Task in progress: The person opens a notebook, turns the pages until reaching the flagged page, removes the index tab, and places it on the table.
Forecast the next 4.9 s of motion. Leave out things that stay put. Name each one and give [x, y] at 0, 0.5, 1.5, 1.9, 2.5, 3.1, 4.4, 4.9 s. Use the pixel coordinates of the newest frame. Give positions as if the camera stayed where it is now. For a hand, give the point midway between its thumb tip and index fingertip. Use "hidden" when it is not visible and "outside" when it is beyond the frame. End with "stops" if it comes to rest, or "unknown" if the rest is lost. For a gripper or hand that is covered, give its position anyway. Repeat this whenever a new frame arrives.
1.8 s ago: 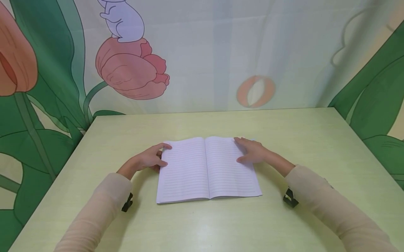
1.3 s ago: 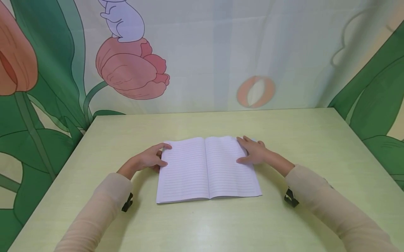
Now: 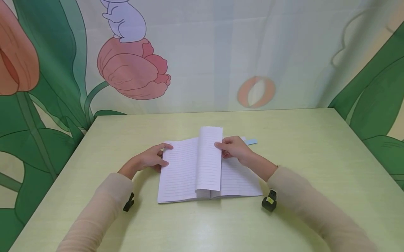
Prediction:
left hand: [174, 154] [173, 143] [173, 149] stops
right hand: [217, 146] [190, 157] [233, 149] [234, 149] [233, 149] [230, 144] [200, 175] [220, 156]

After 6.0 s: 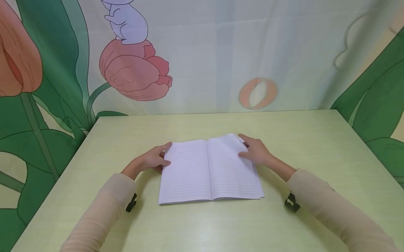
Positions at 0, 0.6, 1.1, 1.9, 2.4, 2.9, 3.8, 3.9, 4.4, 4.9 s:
right hand: [236, 142] [219, 146] [197, 154] [198, 164] [227, 150] [237, 146] [219, 149] [215, 150] [194, 170] [202, 164]

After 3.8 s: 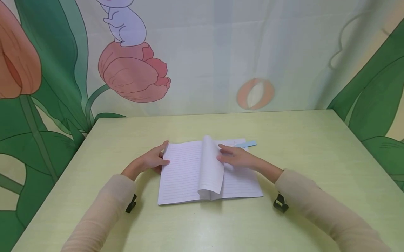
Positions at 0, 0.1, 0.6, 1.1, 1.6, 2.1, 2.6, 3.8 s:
right hand: [217, 149] [214, 150] [193, 171] [201, 164] [233, 145] [244, 144] [246, 142] [247, 135]

